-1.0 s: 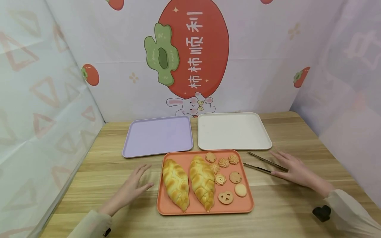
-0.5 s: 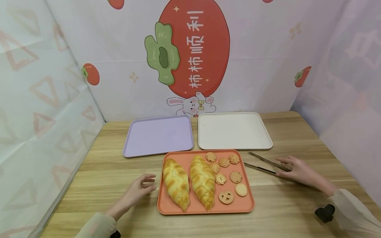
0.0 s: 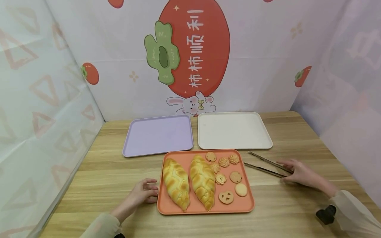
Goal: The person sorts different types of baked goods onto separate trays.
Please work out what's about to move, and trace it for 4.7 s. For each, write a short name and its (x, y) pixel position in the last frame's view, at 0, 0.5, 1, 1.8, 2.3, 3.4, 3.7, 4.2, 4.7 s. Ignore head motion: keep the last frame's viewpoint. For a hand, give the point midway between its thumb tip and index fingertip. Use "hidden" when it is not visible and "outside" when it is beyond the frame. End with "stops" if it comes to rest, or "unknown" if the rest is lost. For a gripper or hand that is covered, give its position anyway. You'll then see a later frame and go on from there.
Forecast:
metal tongs: (270, 167) (270, 166) (271, 166) (269, 162) (255, 164) (232, 163) stops
right hand: (280, 172) (282, 173) (284, 172) (278, 168) (262, 170) (238, 166) stops

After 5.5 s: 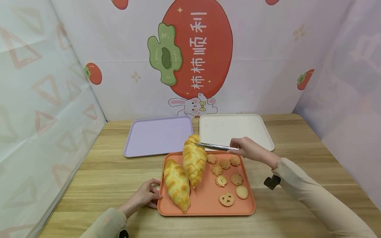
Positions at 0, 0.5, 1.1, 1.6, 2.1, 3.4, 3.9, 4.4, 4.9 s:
metal tongs: (224, 147) (217, 136) (207, 128) (204, 127) (202, 130) (204, 128) (205, 130) (205, 136) (208, 146)
golden braided bread: (195, 160) (189, 144) (182, 133) (180, 131) (179, 133) stops
right hand: (229, 153) (222, 140) (211, 132) (207, 131) (205, 133) (208, 131) (209, 133) (208, 139) (210, 148)

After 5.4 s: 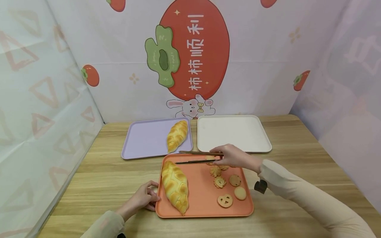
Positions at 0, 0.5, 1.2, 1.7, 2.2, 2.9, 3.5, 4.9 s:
metal tongs: (208, 157) (210, 167) (213, 174) (213, 175) (213, 173) (213, 171) (211, 165) (192, 145)
golden braided bread: (176, 186) (176, 186) (176, 186) (176, 186) (175, 186) (175, 182) (173, 174) (156, 150)
right hand: (211, 159) (214, 169) (216, 178) (216, 178) (215, 176) (216, 174) (215, 167) (195, 148)

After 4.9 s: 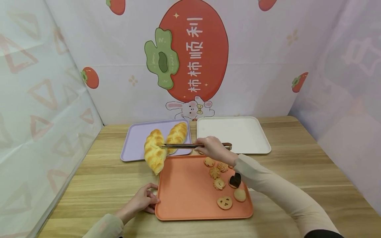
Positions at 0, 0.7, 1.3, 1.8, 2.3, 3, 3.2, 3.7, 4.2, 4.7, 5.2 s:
metal tongs: (192, 146) (182, 139) (180, 139) (180, 139) (179, 139) (179, 136) (180, 136) (185, 136) (192, 139) (201, 144) (213, 149)
golden braided bread: (155, 151) (150, 142) (151, 140) (153, 139) stops
right hand: (194, 150) (184, 142) (181, 141) (181, 142) (180, 142) (181, 139) (181, 139) (188, 140) (195, 143) (205, 148) (218, 152)

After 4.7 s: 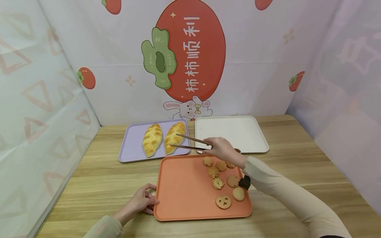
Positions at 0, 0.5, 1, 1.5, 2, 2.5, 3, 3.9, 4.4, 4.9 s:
metal tongs: (199, 144) (211, 148) (224, 155) (232, 161) (234, 164) (234, 165) (232, 164) (232, 164) (234, 161) (231, 151)
round chocolate chip cookie: (208, 161) (208, 161) (208, 161) (208, 161) (208, 161) (208, 161) (208, 161) (208, 159) (208, 155) (208, 145)
right hand: (203, 147) (216, 152) (230, 160) (236, 165) (239, 168) (238, 169) (237, 170) (238, 169) (238, 166) (237, 157)

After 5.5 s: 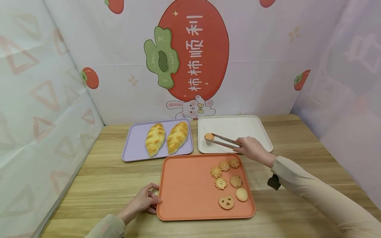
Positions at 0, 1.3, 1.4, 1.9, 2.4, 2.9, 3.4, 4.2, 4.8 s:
metal tongs: (230, 143) (226, 137) (226, 137) (226, 137) (227, 137) (229, 139) (234, 145) (247, 159) (255, 162)
right hand: (235, 149) (230, 142) (230, 141) (231, 141) (233, 141) (237, 142) (240, 149) (253, 161) (261, 163)

